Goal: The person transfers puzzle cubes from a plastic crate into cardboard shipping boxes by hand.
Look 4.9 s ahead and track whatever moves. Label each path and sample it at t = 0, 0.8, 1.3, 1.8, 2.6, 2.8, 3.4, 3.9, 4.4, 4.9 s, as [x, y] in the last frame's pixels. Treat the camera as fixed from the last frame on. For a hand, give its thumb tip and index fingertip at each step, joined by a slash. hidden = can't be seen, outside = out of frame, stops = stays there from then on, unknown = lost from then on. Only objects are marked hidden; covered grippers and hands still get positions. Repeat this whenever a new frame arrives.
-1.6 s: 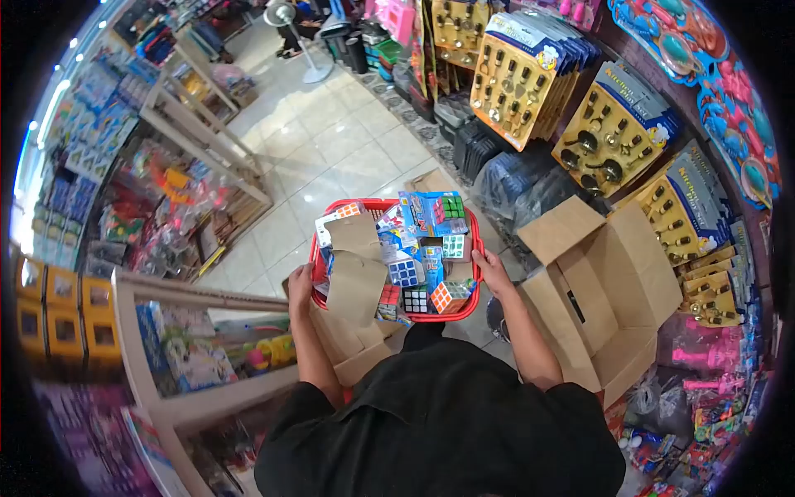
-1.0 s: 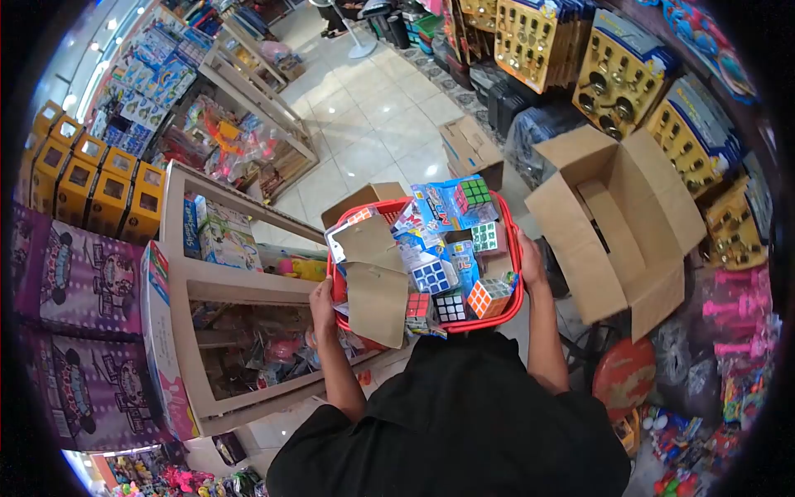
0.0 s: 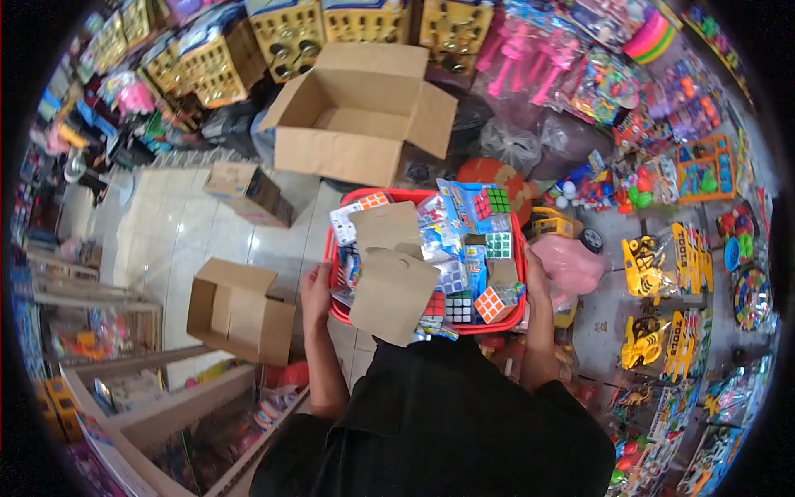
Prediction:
red plastic crate: [426, 260] [513, 183] [505, 177] stops
deep cardboard box with bottom slit: [358, 114] [358, 114] [358, 114] [358, 114] [353, 111] [352, 109] [316, 139] [252, 176] [223, 176] [211, 171]
left hand: [326, 261]/[338, 268] [460, 156]/[453, 164] [447, 150]/[454, 160] [420, 248]/[418, 255] [346, 129]/[317, 158] [347, 130]/[339, 152] [286, 190]/[285, 185] [230, 213]/[225, 219] [217, 195]/[198, 213] [204, 186]/[195, 195]
right hand: [529, 244]/[513, 244] [577, 189]/[567, 193] [567, 184]/[556, 187] [520, 241]/[513, 246] [408, 129]/[433, 122] [395, 134]/[420, 125] [370, 102]/[398, 82] [302, 126]/[305, 121] [260, 125]/[263, 129] [239, 134]/[245, 136]

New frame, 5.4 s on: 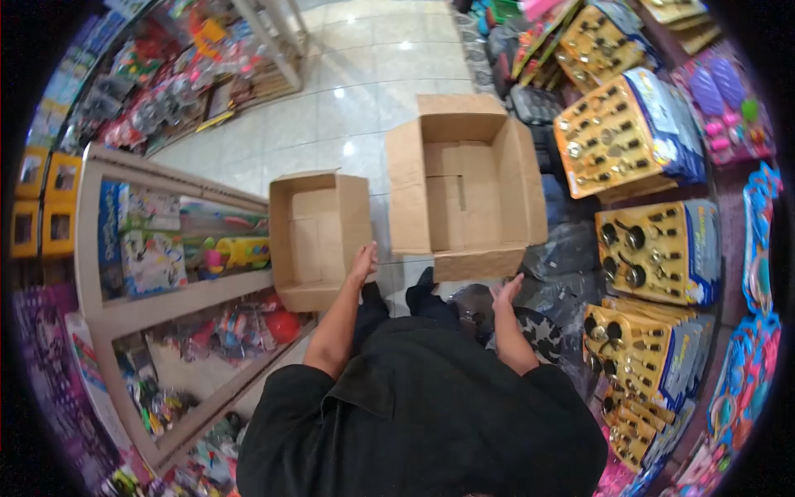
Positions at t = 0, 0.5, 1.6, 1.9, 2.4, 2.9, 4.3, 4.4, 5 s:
long open cardboard box: [317, 239] [317, 239] [314, 240] [321, 256] [300, 270] [422, 379] [534, 365] stops
left hand: [374, 244]/[375, 246] [343, 335]/[338, 339] [288, 267]/[277, 263] [282, 274]/[279, 276] [248, 312]/[253, 305] [326, 395]/[335, 387] [516, 322]/[529, 308] [518, 328]/[528, 317] [487, 342]/[503, 318]
right hand: [522, 273]/[518, 278] [417, 298]/[423, 302] [342, 267]/[343, 251] [356, 287]/[355, 273] [354, 369]/[365, 350] [420, 484]/[454, 488] [491, 452]/[501, 450] [495, 449]/[502, 447] [488, 462]/[490, 459]

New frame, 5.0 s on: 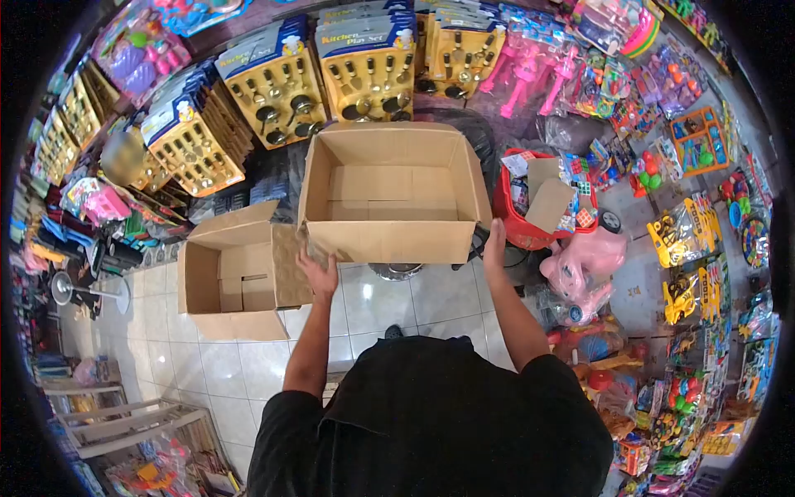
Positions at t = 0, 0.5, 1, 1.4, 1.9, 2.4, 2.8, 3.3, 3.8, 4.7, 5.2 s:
blue card pack with green cube: [549, 205] [549, 205] [549, 205] [549, 205] [562, 200] [558, 185] [543, 174] [523, 159] [516, 151] [515, 147] [523, 156]
blue card pack with blue and red cube: [543, 173] [543, 173] [543, 173] [543, 173] [543, 173] [543, 173] [543, 173] [543, 180] [554, 153] [535, 142] [537, 162]
left hand: [332, 255]/[305, 245] [412, 332]/[410, 334] [471, 303]/[464, 304] [533, 215]/[530, 214] [550, 207]/[546, 202] [559, 194]/[554, 180] [536, 182]/[531, 176] [525, 171]/[516, 162] [526, 169]/[509, 155] [532, 169]/[512, 155] [529, 170]/[518, 160]
right hand: [495, 220]/[500, 217] [474, 338]/[475, 340] [526, 319]/[522, 317] [558, 257]/[553, 252] [554, 233]/[553, 228] [555, 206]/[555, 200] [556, 192]/[548, 193] [557, 186]/[556, 186] [563, 161]/[565, 162] [559, 162]/[556, 149] [566, 210]/[573, 199]

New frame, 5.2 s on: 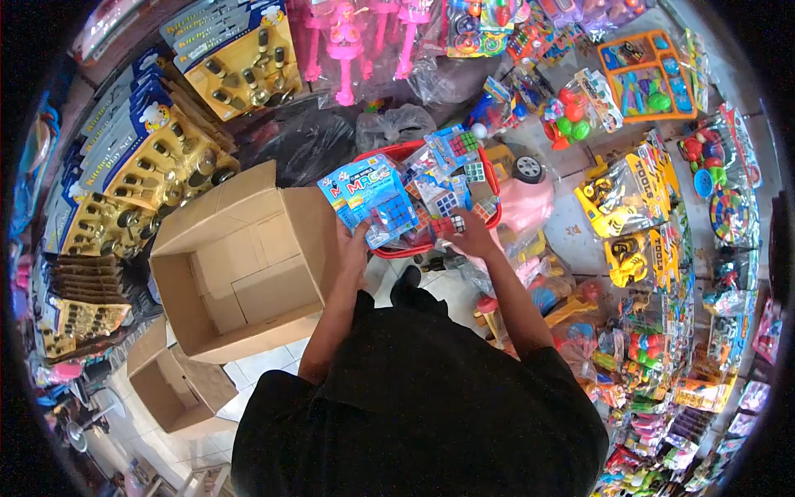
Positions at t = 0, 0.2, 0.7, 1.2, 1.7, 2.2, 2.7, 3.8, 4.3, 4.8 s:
blue card pack with green cube: [354, 203] [358, 208] [389, 218] [322, 242] [245, 280] [295, 281] [285, 282] stops
blue card pack with blue and red cube: [379, 198] [381, 203] [410, 213] [345, 236] [246, 282] [292, 286] [281, 288] [276, 292] stops
wrapped cube with red and yellow faces: [443, 229] [445, 229] [463, 214] [397, 252] [248, 274] [273, 270] [268, 271] [256, 281] [252, 317] [261, 312]
left hand: [367, 219]/[353, 202] [370, 221]/[353, 205] [404, 232]/[380, 217] [344, 264]/[315, 246] [243, 284]/[246, 271] [289, 282]/[296, 286] [281, 283]/[284, 292] [254, 295]/[250, 296] [243, 310]/[248, 315] [250, 306]/[246, 304]
right hand: [444, 235]/[453, 211] [437, 240]/[454, 216] [470, 239]/[468, 191] [413, 263]/[391, 206] [245, 271]/[254, 259] [268, 269]/[282, 266] [262, 269]/[274, 266] [249, 284]/[267, 276] [251, 315]/[253, 296] [245, 297]/[251, 283]

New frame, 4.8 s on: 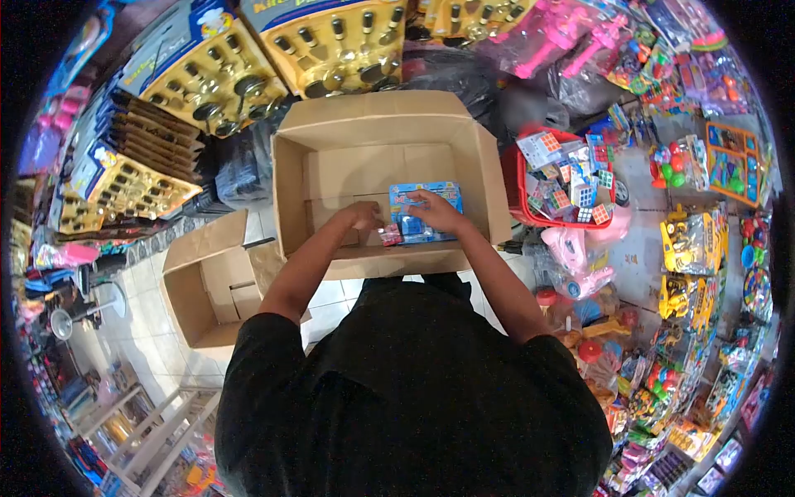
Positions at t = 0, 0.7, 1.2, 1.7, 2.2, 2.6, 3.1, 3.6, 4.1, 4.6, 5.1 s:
white cube with orange face: [601, 214] [601, 214] [601, 214] [601, 214] [605, 215] [617, 206] [588, 185] [595, 190] [588, 205] [574, 184] [580, 182]
white cube with green face: [606, 179] [606, 179] [606, 179] [606, 179] [606, 179] [606, 179] [605, 180] [620, 184] [591, 190] [566, 173] [571, 175]
white card pack with blue cube: [584, 193] [584, 193] [584, 193] [584, 193] [584, 193] [584, 193] [584, 193] [584, 193] [584, 193] [580, 188] [601, 207]
left hand: [385, 224]/[375, 221] [533, 281]/[524, 280] [500, 285]/[492, 282] [569, 260]/[562, 265] [608, 215]/[603, 210] [619, 201]/[614, 189] [593, 177]/[590, 177] [598, 183]/[593, 179] [592, 188]/[581, 176] [573, 171]/[566, 163] [578, 170]/[571, 159]
right hand: [407, 210]/[409, 198] [496, 295]/[496, 295] [534, 313]/[529, 313] [566, 269]/[559, 266] [608, 221]/[617, 215] [627, 213]/[629, 203] [610, 195]/[618, 176] [629, 200]/[627, 180] [615, 210]/[613, 181] [586, 204]/[596, 184] [610, 209]/[610, 198]

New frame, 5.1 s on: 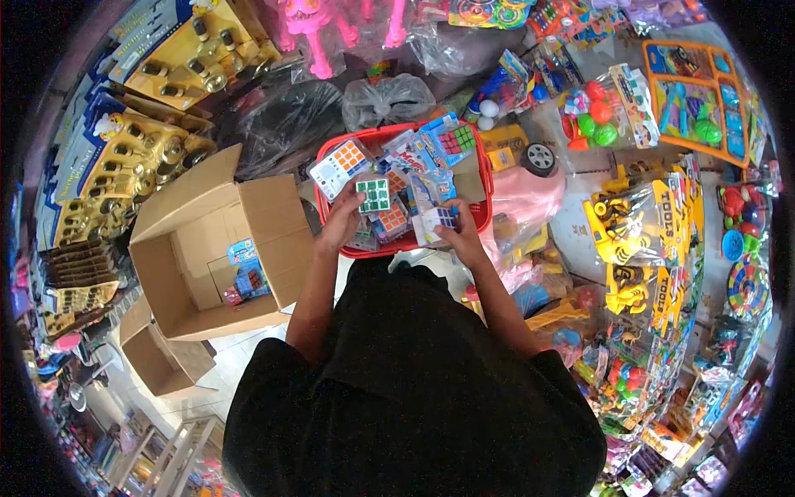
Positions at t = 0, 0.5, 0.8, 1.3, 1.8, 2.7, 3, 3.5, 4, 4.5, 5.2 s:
white cube with orange face: [371, 209] [402, 248] [385, 297] [274, 354] [245, 328] [217, 299] [207, 308] stops
white cube with green face: [373, 195] [411, 247] [395, 298] [285, 350] [248, 328] [211, 302] [200, 299] [210, 299] [234, 288] [201, 308] [201, 308]
white card pack with blue cube: [436, 222] [447, 255] [428, 325] [323, 340] [184, 295] [202, 278] [191, 280] [182, 279] [190, 270] [178, 281] [193, 292]
left hand: [362, 194]/[366, 174] [413, 252]/[405, 218] [396, 313]/[393, 277] [291, 363]/[274, 331] [183, 306]/[195, 292] [207, 283]/[223, 290] [193, 286]/[208, 289] [203, 295]/[208, 290] [227, 283]/[228, 277] [180, 318]/[178, 307] [197, 311]/[196, 299]
right hand: [434, 231]/[443, 209] [440, 277]/[464, 256] [425, 354]/[458, 327] [321, 374]/[315, 346] [181, 312]/[187, 306] [194, 287]/[209, 292] [181, 286]/[196, 290] [174, 290]/[190, 292] [182, 283]/[193, 272] [180, 293]/[180, 280] [208, 304]/[207, 292]

